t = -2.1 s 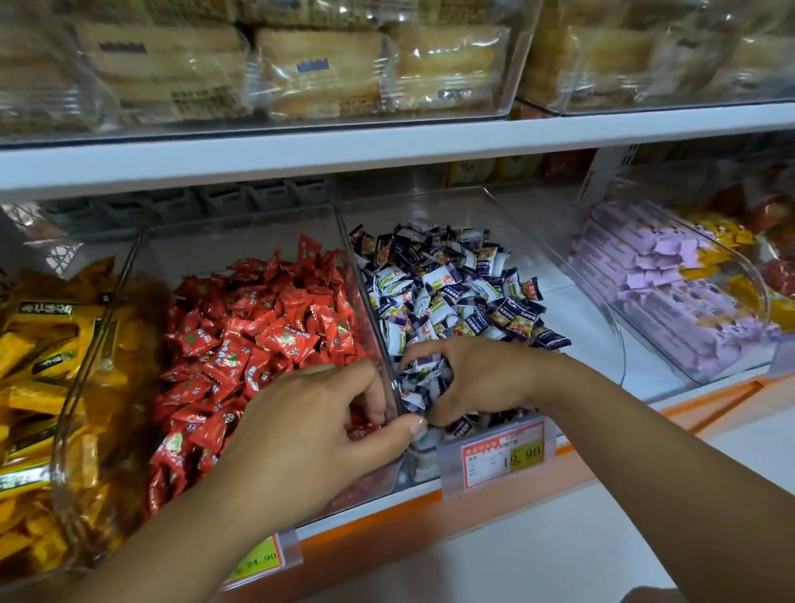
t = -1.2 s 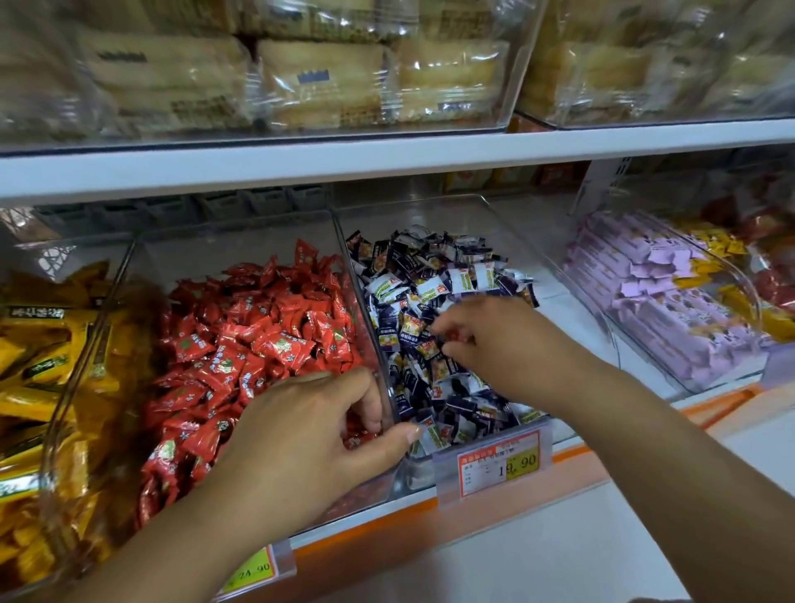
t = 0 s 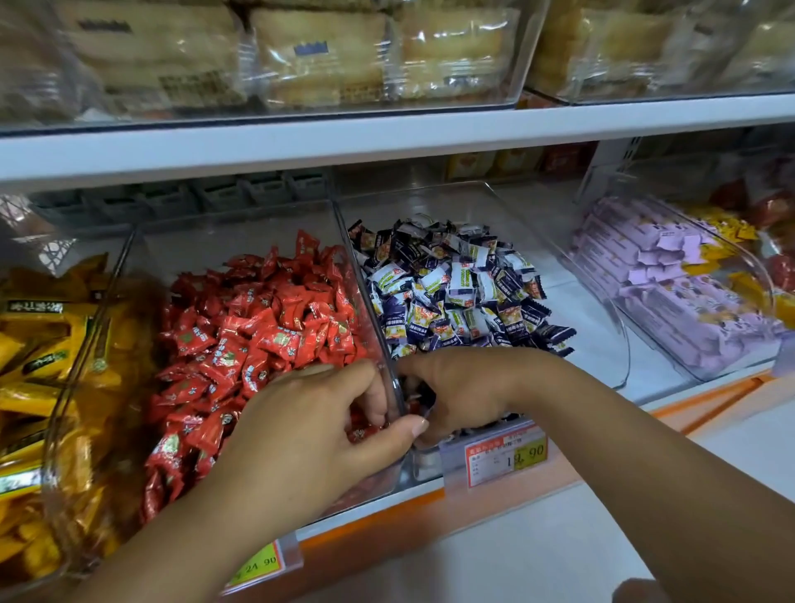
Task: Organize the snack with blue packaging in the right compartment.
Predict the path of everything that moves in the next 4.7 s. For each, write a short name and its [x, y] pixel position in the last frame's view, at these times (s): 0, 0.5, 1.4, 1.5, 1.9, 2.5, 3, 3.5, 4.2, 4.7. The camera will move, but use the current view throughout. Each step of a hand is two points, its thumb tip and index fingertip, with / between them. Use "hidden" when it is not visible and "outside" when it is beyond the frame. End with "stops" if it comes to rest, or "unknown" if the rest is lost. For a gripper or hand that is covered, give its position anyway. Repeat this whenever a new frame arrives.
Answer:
red wrapped candy: hidden hidden hidden hidden hidden hidden hidden hidden [464, 318] [463, 281]
right hand: [416, 439]/[382, 384] [414, 365]/[403, 341] [455, 391]/[470, 303] [442, 398]/[459, 299] [448, 406]/[452, 306] [457, 307]/[474, 270] [511, 304]/[491, 313] [484, 374]/[476, 313] [491, 307]/[473, 282] [471, 280]/[473, 279]

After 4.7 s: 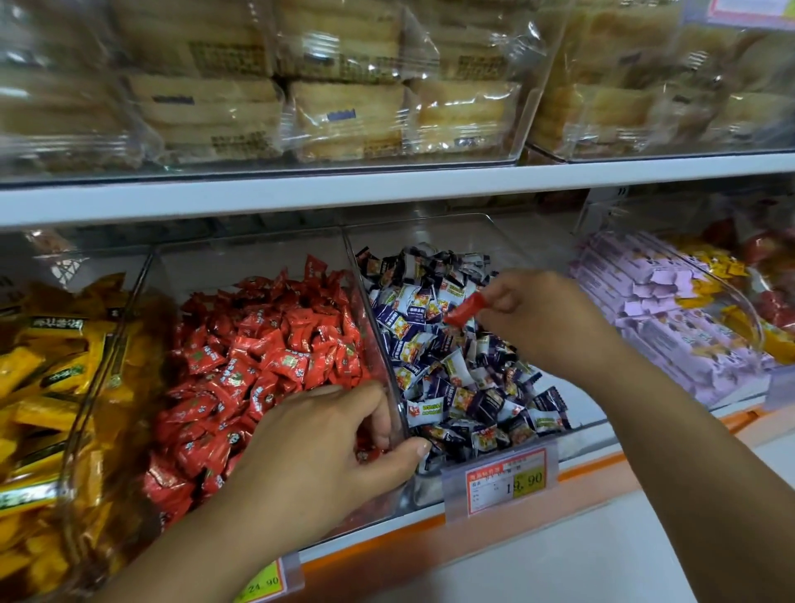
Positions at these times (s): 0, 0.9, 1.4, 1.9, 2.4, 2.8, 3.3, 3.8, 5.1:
handful of blue and white wrapped candies: hidden hidden hidden hidden [488, 376] [489, 373] [466, 307] hidden hidden
right hand: [474, 309]/[476, 309] [494, 399]/[462, 345] [461, 347]/[463, 316] [511, 310]/[496, 302] [462, 398]/[466, 347] [479, 411]/[456, 345] [449, 280]/[436, 260] [438, 358]/[424, 315] [448, 359]/[441, 333]

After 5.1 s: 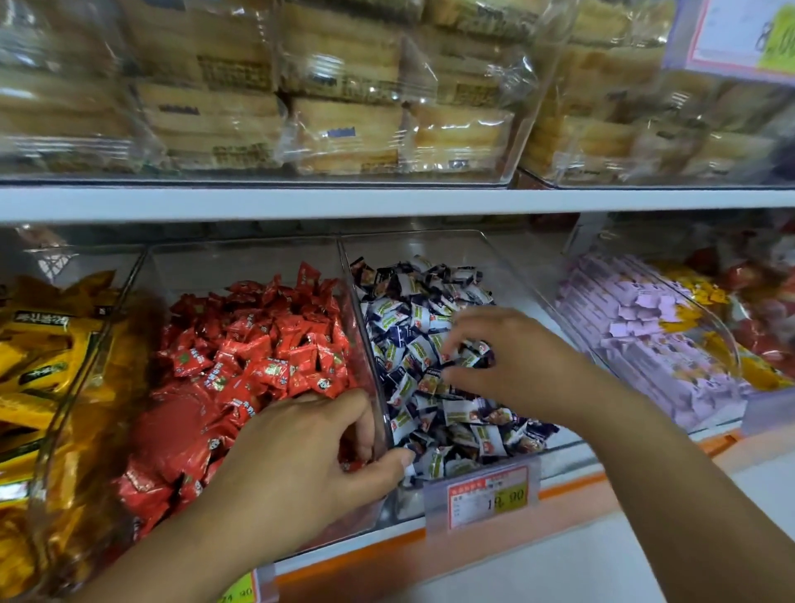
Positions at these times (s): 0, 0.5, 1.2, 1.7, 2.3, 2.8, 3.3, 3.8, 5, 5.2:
red wrapped candy: hidden hidden hidden hidden [404, 330] [423, 317] [314, 318] hidden hidden hidden
left hand: [414, 475]/[371, 451] [408, 472]/[366, 443] [420, 460]/[374, 441] [411, 433]/[359, 416] [398, 421]/[395, 323] [419, 416]/[384, 365] [411, 452]/[378, 353] [410, 422]/[377, 362] [410, 410]/[373, 377] [411, 410]/[373, 378]
right hand: [435, 372]/[429, 345] [412, 335]/[405, 321] [404, 318]/[397, 320] [401, 370]/[389, 342] [420, 331]/[397, 299] [428, 305]/[427, 306] [393, 259]/[382, 248] [406, 385]/[393, 360] [376, 317]/[368, 304] [378, 327]/[379, 330]

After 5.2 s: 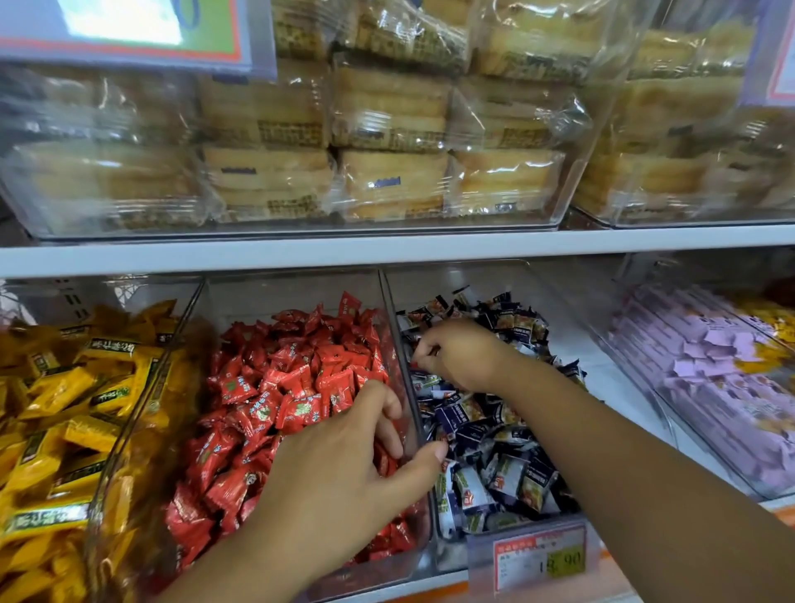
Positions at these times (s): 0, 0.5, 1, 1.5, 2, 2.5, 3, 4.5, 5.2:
right hand: [417, 359]/[418, 361] [433, 297]/[431, 313] [438, 380]/[431, 329] [447, 370]/[438, 341] [513, 400]/[489, 382] [453, 350]/[438, 331] [466, 357]/[460, 350] [432, 375]/[428, 326] [431, 386]/[420, 325]

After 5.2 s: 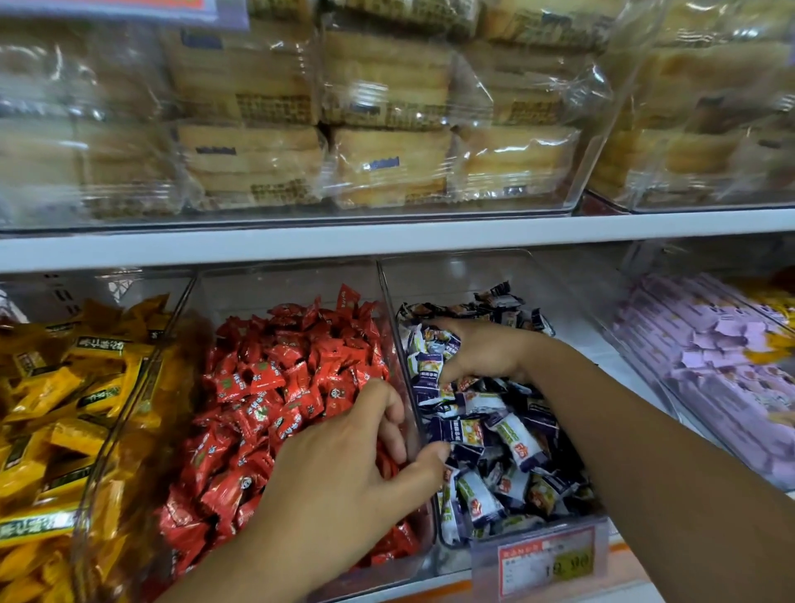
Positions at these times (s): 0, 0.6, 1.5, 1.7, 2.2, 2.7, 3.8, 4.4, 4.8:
red wrapped candy: [468, 377] [468, 377] [468, 377] [461, 368] hidden hidden [480, 357] [472, 358] [424, 301]
right hand: [433, 381]/[421, 318] [463, 329]/[479, 257] [491, 329]/[479, 324] [439, 389]/[428, 367] [439, 347]/[409, 360] [436, 347]/[422, 336] [478, 356]/[469, 346] [465, 365]/[451, 349] [412, 312]/[411, 281]

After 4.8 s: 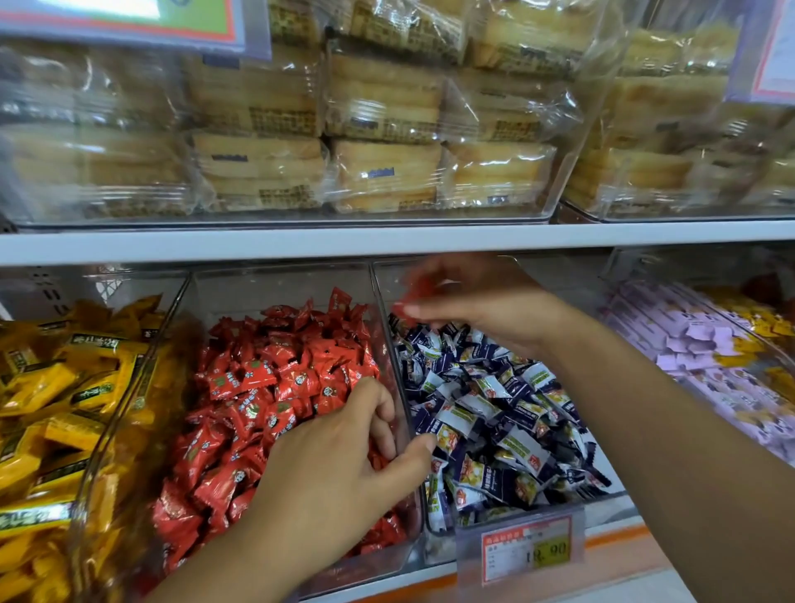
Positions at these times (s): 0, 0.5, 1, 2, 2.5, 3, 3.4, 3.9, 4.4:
red wrapped candy: hidden hidden hidden [450, 324] [489, 384] [478, 387] [488, 362] [406, 298] hidden
right hand: [403, 312]/[402, 283] [419, 366]/[410, 344] [428, 329]/[418, 331] [434, 360]/[428, 297] [513, 391]/[485, 343] [472, 411]/[460, 377] [472, 378]/[467, 373] [372, 303]/[376, 296] [461, 417]/[451, 339]

